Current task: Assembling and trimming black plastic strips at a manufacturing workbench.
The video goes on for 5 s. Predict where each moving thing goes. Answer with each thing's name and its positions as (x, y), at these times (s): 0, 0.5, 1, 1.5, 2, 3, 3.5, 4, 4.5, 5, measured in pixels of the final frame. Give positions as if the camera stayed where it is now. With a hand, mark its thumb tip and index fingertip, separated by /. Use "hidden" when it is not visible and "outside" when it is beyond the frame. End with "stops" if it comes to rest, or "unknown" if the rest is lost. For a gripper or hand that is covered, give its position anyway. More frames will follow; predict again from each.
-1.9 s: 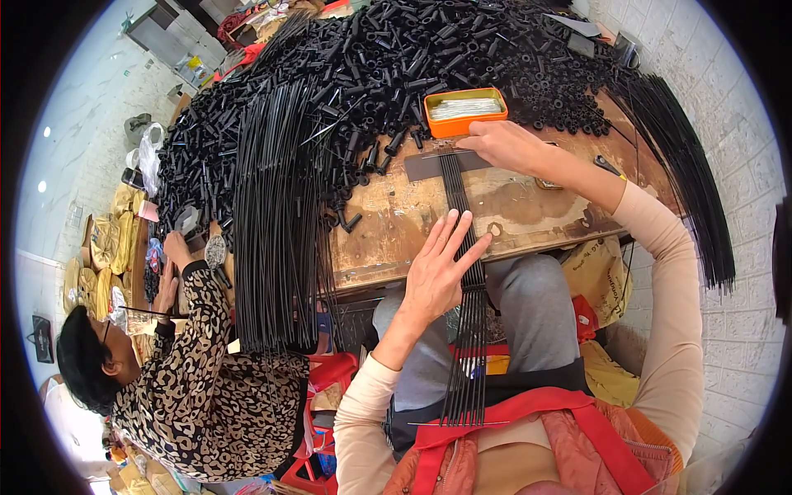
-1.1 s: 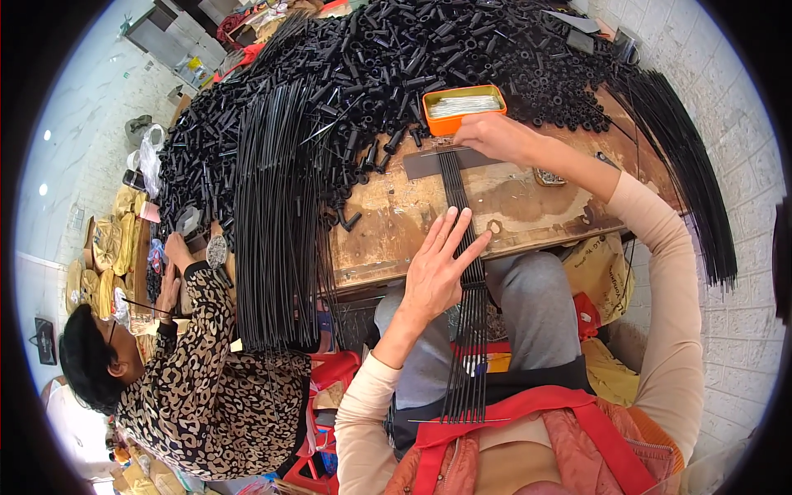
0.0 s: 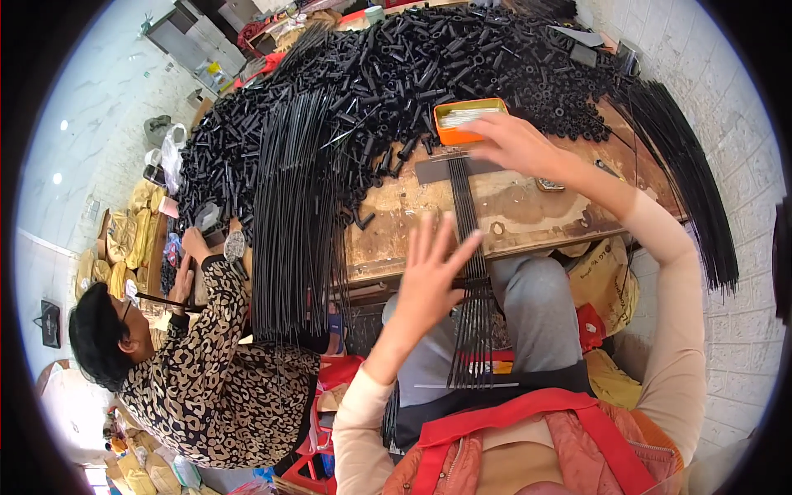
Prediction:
bundle of black umbrella ribs: (474, 270) (475, 181) (454, 193) (538, 336) (497, 302) (477, 297) (472, 328) (493, 411) stops
black plastic runner tube: hidden hidden hidden hidden hidden (343, 138) (389, 210) (411, 267) (437, 333) (443, 325)
black plastic stepped cap: hidden hidden hidden hidden hidden hidden hidden (433, 362) (418, 342) (412, 334)
thin silver wire: (453, 156) hidden hidden hidden hidden (473, 276) (451, 267) (466, 329) (462, 346) (466, 339)
left hand: (446, 273)/(476, 233) (445, 166)/(464, 164) (469, 260)/(468, 268) (537, 315)/(537, 276) (506, 377)/(509, 371) (347, 151)/(342, 137) (394, 216)/(385, 204) (527, 370)/(522, 351) (457, 326)/(480, 322) (434, 323)/(449, 317)
right hand: (477, 157)/(462, 131) (470, 232)/(460, 231) (556, 183)/(581, 48) (574, 187)/(552, 261) (492, 322)/(494, 344) (463, 301)/(464, 302) (462, 324)/(454, 322) (464, 376)/(465, 378) (460, 392)/(458, 388) (469, 382)/(468, 381)

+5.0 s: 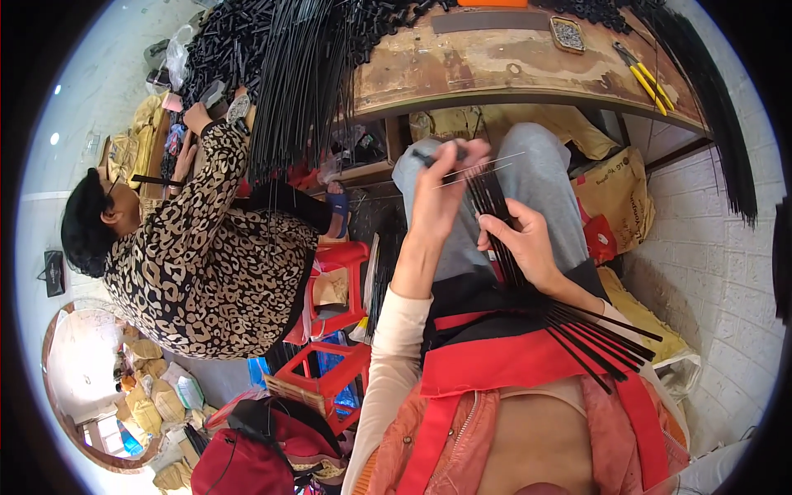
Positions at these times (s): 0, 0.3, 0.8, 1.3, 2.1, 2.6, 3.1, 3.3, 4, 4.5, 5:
black plastic runner tube: (458, 151) (427, 143) (443, 164) (450, 160) (447, 155) (451, 157) (450, 154) (449, 154) (451, 159) (454, 165) (454, 165)
black plastic stepped cap: (423, 158) (412, 172) (410, 184) (416, 183) (411, 178) (414, 180) (412, 182) (415, 183) (419, 185) (424, 189) (430, 194)
left hand: (449, 145)/(465, 144) (430, 149)/(430, 146) (436, 168)/(445, 164) (443, 165)/(441, 147) (442, 162)/(445, 152) (445, 164)/(449, 153) (445, 168)/(438, 163) (450, 173)/(440, 168) (453, 177)/(449, 160) (451, 182)/(454, 163) (449, 181)/(468, 172)

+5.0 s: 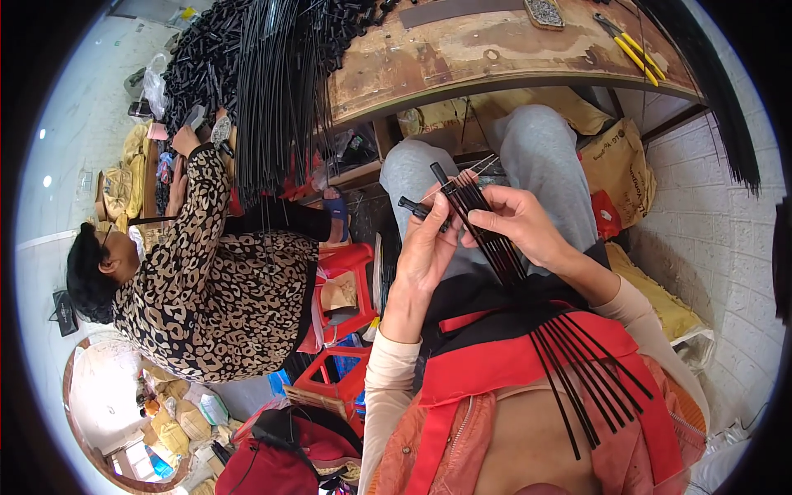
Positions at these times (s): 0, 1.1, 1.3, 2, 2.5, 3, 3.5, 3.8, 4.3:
bundle of black umbrella ribs: (509, 272) (510, 278) (510, 262) (487, 162) (495, 156) (505, 173) (466, 154) (447, 145) (453, 142)
black plastic runner tube: (441, 174) (442, 187) (441, 175) (424, 91) (440, 92) hidden hidden hidden hidden
black plastic stepped cap: (417, 209) (415, 220) (414, 208) (387, 99) (419, 69) (436, 81) (388, 66) (372, 63) (383, 59)
thin silver wire: (463, 177) (468, 184) (467, 171) (440, 89) (455, 87) (463, 98) (423, 80) (405, 74) (411, 71)
left hand: (436, 194)/(457, 179) (439, 206)/(455, 188) (439, 192)/(454, 177) (393, 71)/(402, 60) (431, 79)/(430, 71) (433, 82)/(437, 74) (395, 70)/(391, 66) (378, 66)/(372, 65) (380, 63)/(386, 55)
right hand: (474, 214)/(467, 215) (478, 223)/(475, 224) (476, 209)/(473, 210) (452, 116)/(435, 113) (463, 114)/(450, 112) (474, 127)/(462, 125) (432, 108)/(420, 105) (412, 100)/(402, 98) (420, 95)/(407, 93)

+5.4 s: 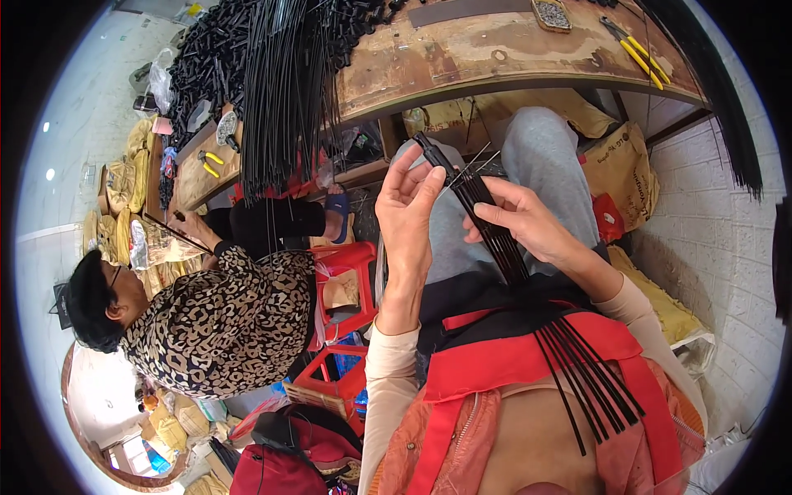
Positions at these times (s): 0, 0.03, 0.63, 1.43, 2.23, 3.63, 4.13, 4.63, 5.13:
bundle of black umbrella ribs: (512, 270) (512, 270) (511, 271) (492, 237) (483, 247) (481, 208) (477, 200) (503, 204) (495, 193)
black plastic stepped cap: (433, 155) (433, 155) (437, 165) (437, 159) (428, 163) (459, 126) (464, 133) (497, 135) (480, 125)
thin silver wire: (470, 170) (470, 170) (476, 176) (478, 173) (477, 178) (501, 153) (501, 152) hidden hidden
left hand: (442, 174)/(420, 149) (441, 175)/(418, 149) (453, 200)/(411, 159) (454, 206)/(444, 177) (451, 209)/(452, 176) (504, 177)/(483, 170) (491, 172)/(472, 162) (515, 186)/(496, 159) (512, 179)/(497, 155)
right hand: (479, 206)/(461, 195) (478, 207)/(460, 196) (480, 216)/(462, 206) (482, 220)/(460, 197) (486, 224)/(478, 222) (498, 196)/(495, 188) (506, 188)/(500, 178) (511, 151)/(480, 114) (493, 141)/(469, 101)

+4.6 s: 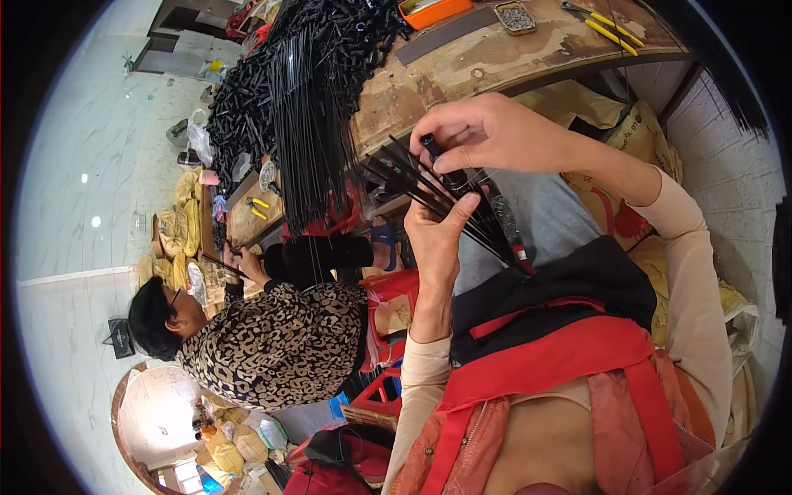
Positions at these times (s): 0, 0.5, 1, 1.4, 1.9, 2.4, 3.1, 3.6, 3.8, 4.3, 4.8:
bundle of black umbrella ribs: (458, 213) (449, 205) (439, 202) (428, 199) (422, 196) (422, 196) (424, 197) (426, 197) stops
black plastic stepped cap: (439, 157) (424, 153) (415, 151) (397, 152) (395, 149) (391, 158) (397, 160) (398, 157) (400, 161) (403, 165) (406, 166)
left hand: (473, 195)/(455, 176) (468, 190)/(454, 172) (459, 186)/(447, 170) (432, 178)/(425, 172) (428, 177)/(423, 167) (436, 174)/(422, 166) (439, 175)/(433, 170) (444, 173)/(439, 167) (444, 174)/(439, 169) (444, 183)/(446, 169) (445, 183)/(451, 178)
right hand: (442, 169)/(411, 147) (429, 165)/(404, 138) (421, 143)/(395, 123) (468, 194)/(463, 178) (446, 192)/(444, 187) (441, 195)/(446, 192) (445, 193)/(447, 188) (452, 188)/(452, 186) (451, 190)/(453, 189) (452, 196)/(454, 196) (452, 188)/(430, 189)

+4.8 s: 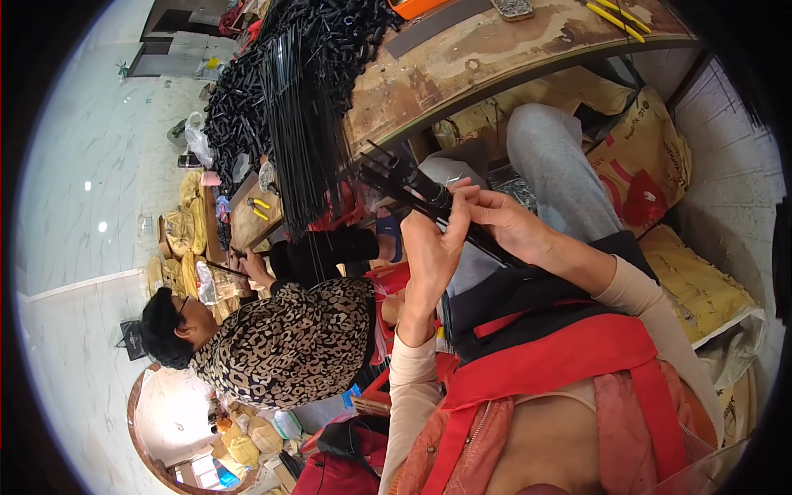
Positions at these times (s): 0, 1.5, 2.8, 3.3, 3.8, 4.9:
bundle of black umbrella ribs: (445, 213) (465, 200) (463, 215) (468, 214) (463, 206) (452, 216)
black plastic stepped cap: (421, 182) (454, 160) (446, 176) (460, 173) (453, 167) (439, 180)
yellow-handled pliers: (613, 14) (615, 21) (503, 208) (509, 206) (489, 206) (488, 225)
thin silver wire: (455, 183) (490, 183) (480, 196) (487, 193) (479, 187) (472, 201)
left hand: (460, 200)/(465, 194) (498, 195)/(502, 167) (488, 214)/(492, 181) (498, 217)/(504, 178) (483, 212)/(496, 173) (471, 218)/(488, 194)
right hand: (467, 204)/(444, 204) (608, 19)/(605, 17) (543, 191)/(504, 162) (563, 214)/(549, 175) (558, 201)/(534, 169) (537, 244)/(533, 219)

